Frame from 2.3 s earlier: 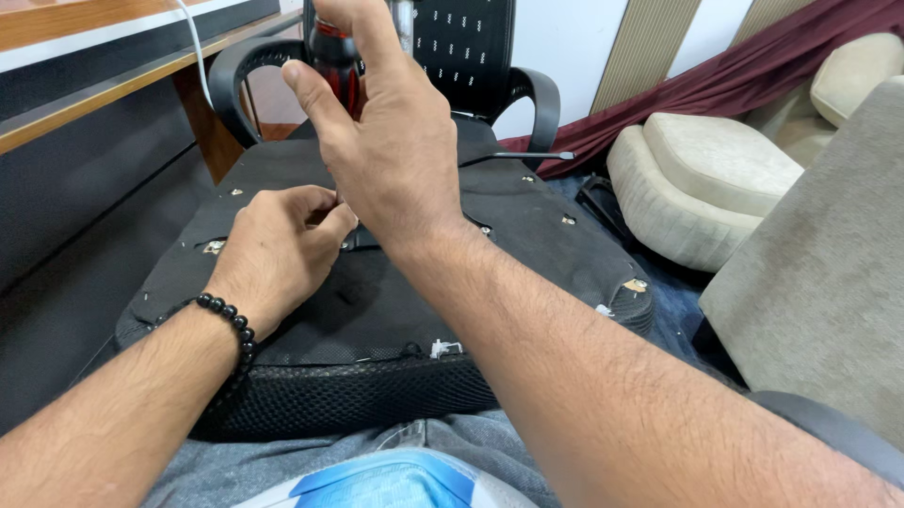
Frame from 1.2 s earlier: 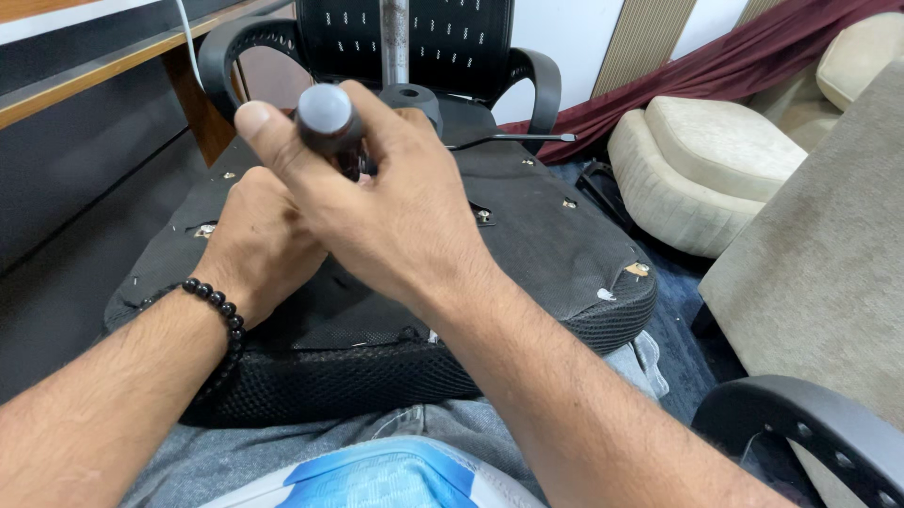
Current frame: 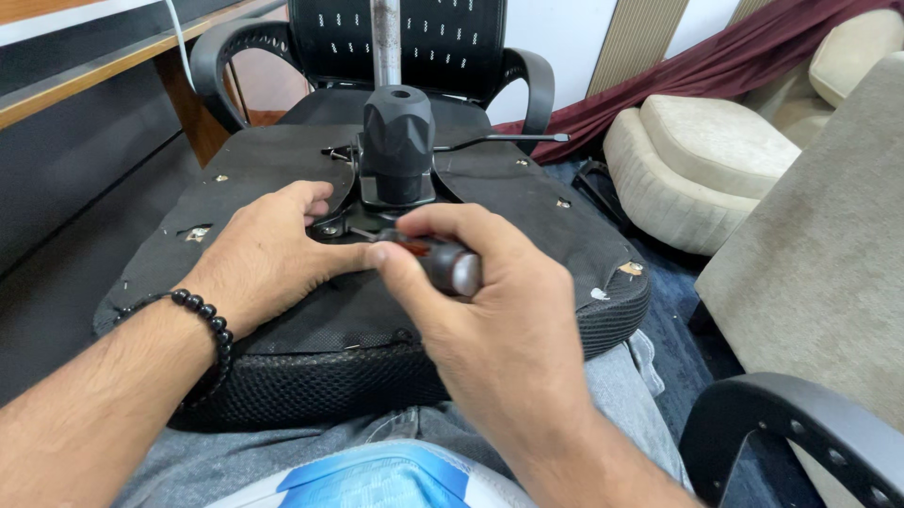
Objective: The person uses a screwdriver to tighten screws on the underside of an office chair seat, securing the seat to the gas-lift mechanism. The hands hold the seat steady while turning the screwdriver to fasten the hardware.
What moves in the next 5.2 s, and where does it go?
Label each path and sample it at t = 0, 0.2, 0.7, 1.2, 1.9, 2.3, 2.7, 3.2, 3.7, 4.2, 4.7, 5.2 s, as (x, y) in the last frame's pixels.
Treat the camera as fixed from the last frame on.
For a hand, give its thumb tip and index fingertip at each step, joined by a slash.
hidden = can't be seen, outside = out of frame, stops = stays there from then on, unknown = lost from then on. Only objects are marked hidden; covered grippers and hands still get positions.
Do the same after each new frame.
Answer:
red and black screwdriver: (414, 253) (427, 262) (424, 243) (559, 104) (557, 100) (541, 89) (487, 99) (495, 103) (490, 103) (485, 104) (496, 97) (489, 107)
left hand: (377, 258)/(317, 195) (377, 258)/(331, 205) (391, 234)/(411, 230) (474, 226)/(469, 183) (475, 206)/(479, 174) (481, 204)/(480, 173) (486, 187)/(483, 192) (493, 175)/(482, 192) (496, 186)/(482, 190) (489, 188)/(483, 197) (490, 191)/(480, 196) (487, 192)/(479, 204)
right hand: (375, 255)/(398, 230) (396, 262)/(418, 244) (367, 247)/(398, 201) (528, 107)/(536, 102) (531, 85)/(546, 100) (514, 88)/(519, 101) outside (489, 21)/outside (479, 44)/outside (476, 49)/outside (500, 33)/outside (481, 63)/outside

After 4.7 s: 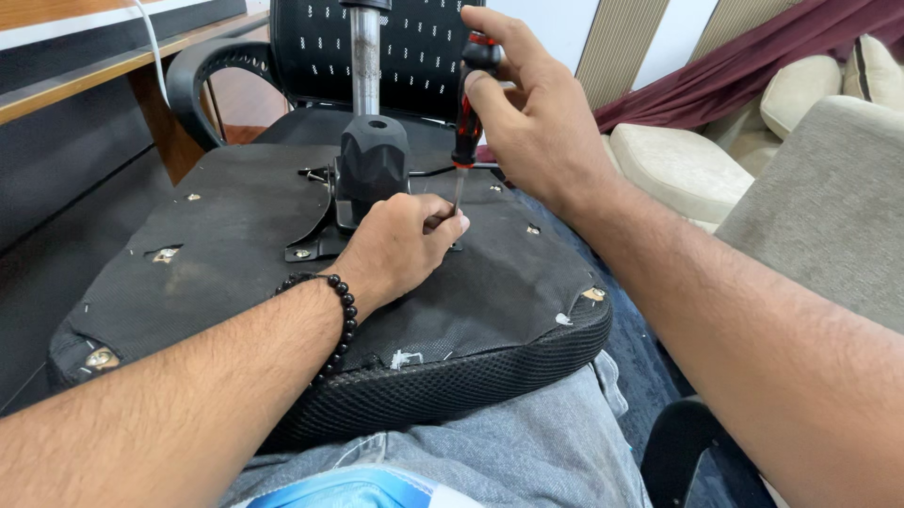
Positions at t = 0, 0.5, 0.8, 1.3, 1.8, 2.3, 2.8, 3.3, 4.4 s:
left hand: (462, 222)/(453, 226) (459, 224)/(452, 234) (455, 229)/(458, 219) (456, 245)/(455, 228) stops
right hand: (468, 80)/(467, 3) (451, 105)/(474, 26) (455, 97)/(486, 11) (462, 93)/(477, 27) (443, 53)/(454, 10) (456, 66)/(485, 31) (436, 77)/(447, 31) (446, 78)/(476, 26) (474, 77)/(507, 31)

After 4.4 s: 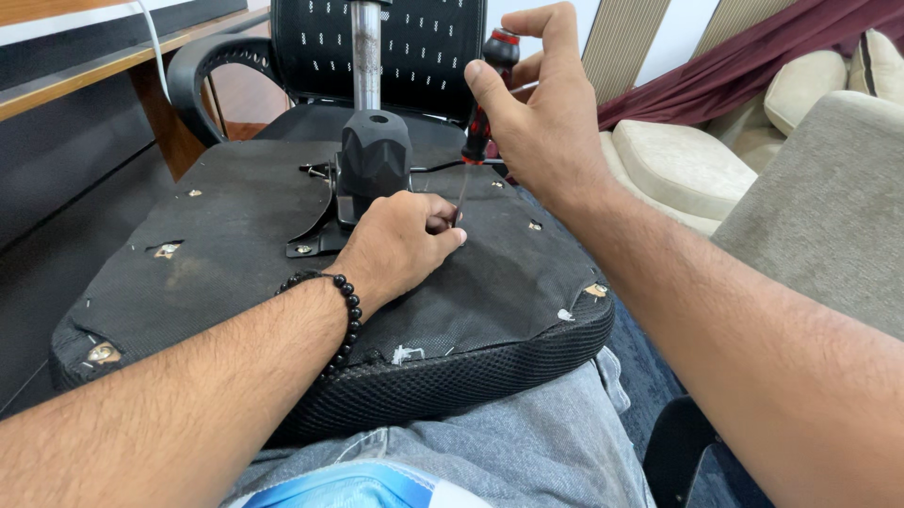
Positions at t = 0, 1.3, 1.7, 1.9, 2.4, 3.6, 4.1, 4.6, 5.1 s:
red and black screwdriver: (477, 135) (474, 137) (468, 141) (476, 142) (462, 144) (458, 139) (456, 138) (440, 112) (469, 144)
left hand: (459, 236)/(452, 217) (458, 235)/(449, 222) (461, 226)/(451, 223) (462, 226)/(452, 221) (460, 219)/(443, 243) (463, 209)/(443, 244) (463, 214)/(445, 241) (462, 214)/(446, 241) (461, 215)/(451, 223)
right hand: (475, 70)/(509, 23) (472, 81)/(505, 22) (476, 88)/(492, 25) (462, 76)/(500, 24) (455, 70)/(470, 22) (464, 76)/(472, 14) (448, 76)/(476, 17) (411, 102)/(440, 37) (478, 70)/(472, 11)

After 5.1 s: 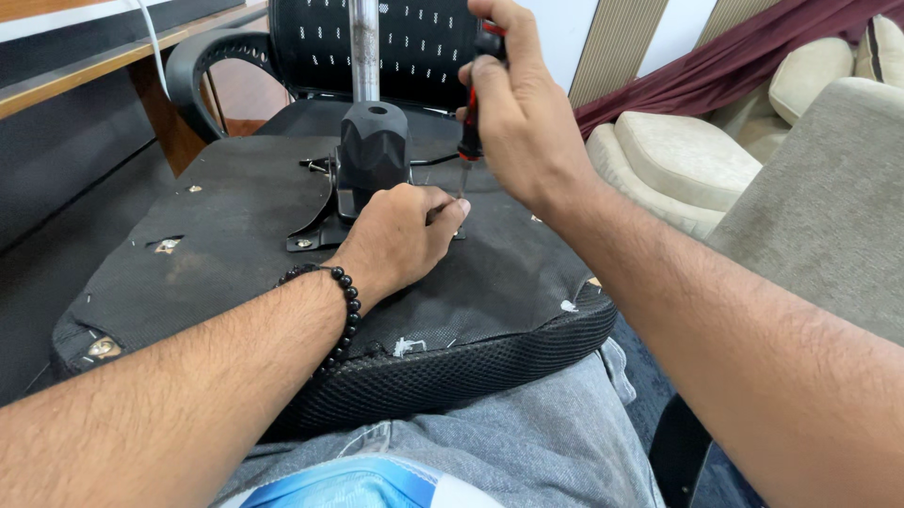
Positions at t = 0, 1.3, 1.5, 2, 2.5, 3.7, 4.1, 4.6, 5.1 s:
red and black screwdriver: (470, 134) (487, 135) (479, 130) (449, 130) (496, 125) (468, 163) (466, 145) (451, 126) (466, 121)
left hand: (463, 207)/(453, 216) (473, 217)/(460, 213) (466, 215)/(455, 217) (457, 206)/(447, 218) (462, 216)/(456, 209) (452, 245)/(443, 237) (464, 228)/(452, 234) (463, 224)/(441, 254) (462, 222)/(444, 241)
right hand: (479, 59)/outside (450, 103)/(483, 126) (417, 100)/(462, 55) (436, 47)/(447, 22) (510, 57)/(508, 37) (454, 83)/(499, 74) (478, 62)/(492, 57) (427, 41)/(456, 20) (442, 30)/(483, 21)

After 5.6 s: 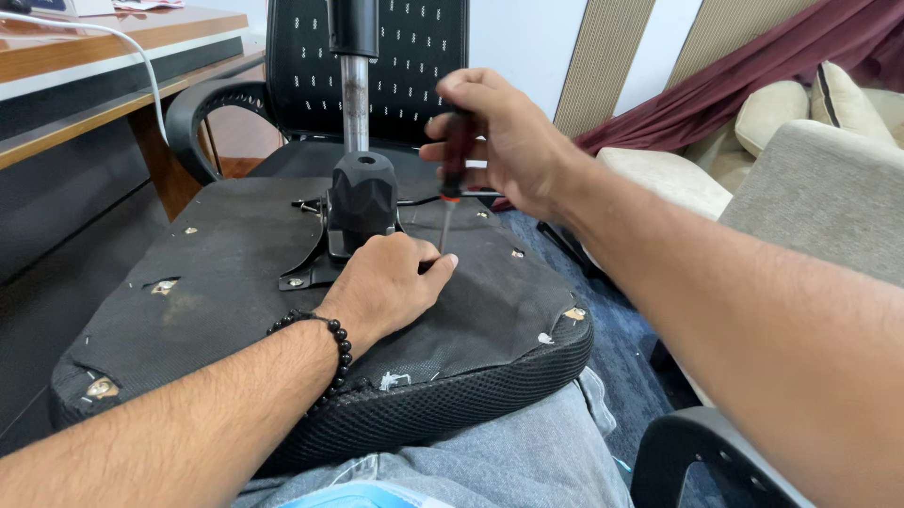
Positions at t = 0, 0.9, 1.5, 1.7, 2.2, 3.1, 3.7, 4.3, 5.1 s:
red and black screwdriver: (453, 172) (465, 182) (447, 173) (447, 173) (448, 179) (480, 185) (442, 180) (456, 183) (460, 181)
left hand: (452, 262)/(432, 287) (468, 279)/(442, 287) (452, 259)/(444, 243) (446, 265)/(421, 234) (451, 276)/(432, 246) (449, 270)/(436, 255) (448, 266)/(429, 260) (449, 267)/(433, 254) (449, 268)/(436, 250)
right hand: (452, 79)/(443, 95) (476, 42)/(483, 124) (455, 69)/(429, 70) (449, 88)/(434, 90) (413, 101)/(469, 107) (502, 110)/(510, 117) (432, 97)/(421, 98) (441, 114)/(459, 107) (438, 95)/(481, 116)

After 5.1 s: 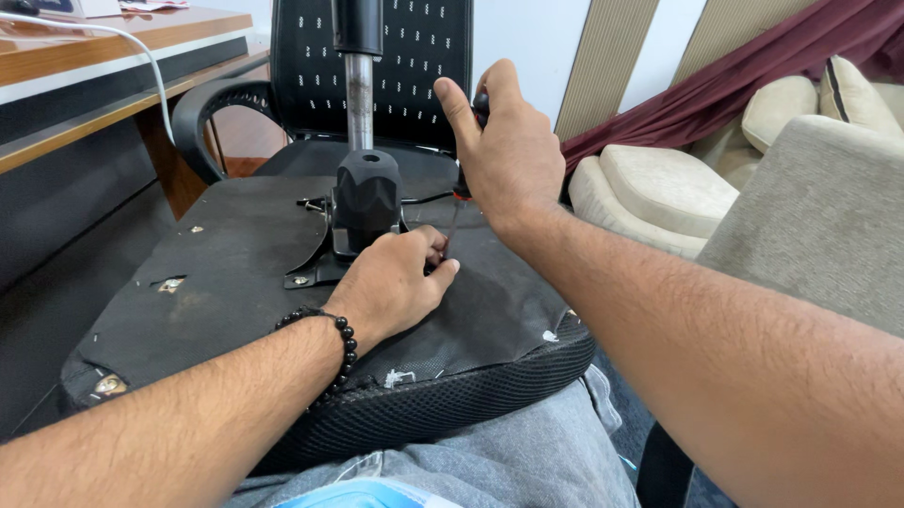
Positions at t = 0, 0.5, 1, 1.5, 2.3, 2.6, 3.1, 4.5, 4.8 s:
red and black screwdriver: (463, 178) (448, 171) (453, 170) (483, 176) (484, 186) (478, 186) (447, 182) (436, 171) (424, 169)
left hand: (453, 265)/(440, 248) (454, 266)/(432, 252) (451, 266)/(433, 246) (453, 267)/(440, 247) (453, 265)/(443, 251) (455, 264)/(442, 249) (448, 228)/(445, 254) (447, 259)/(433, 248) (447, 261)/(433, 246)
right hand: (441, 92)/(484, 112) (418, 103)/(423, 92) (436, 82)/(442, 94) (497, 58)/(507, 106) (486, 67)/(524, 124) (467, 63)/(507, 119) (422, 47)/(436, 116) (409, 135)/(403, 80) (381, 107)/(381, 101)

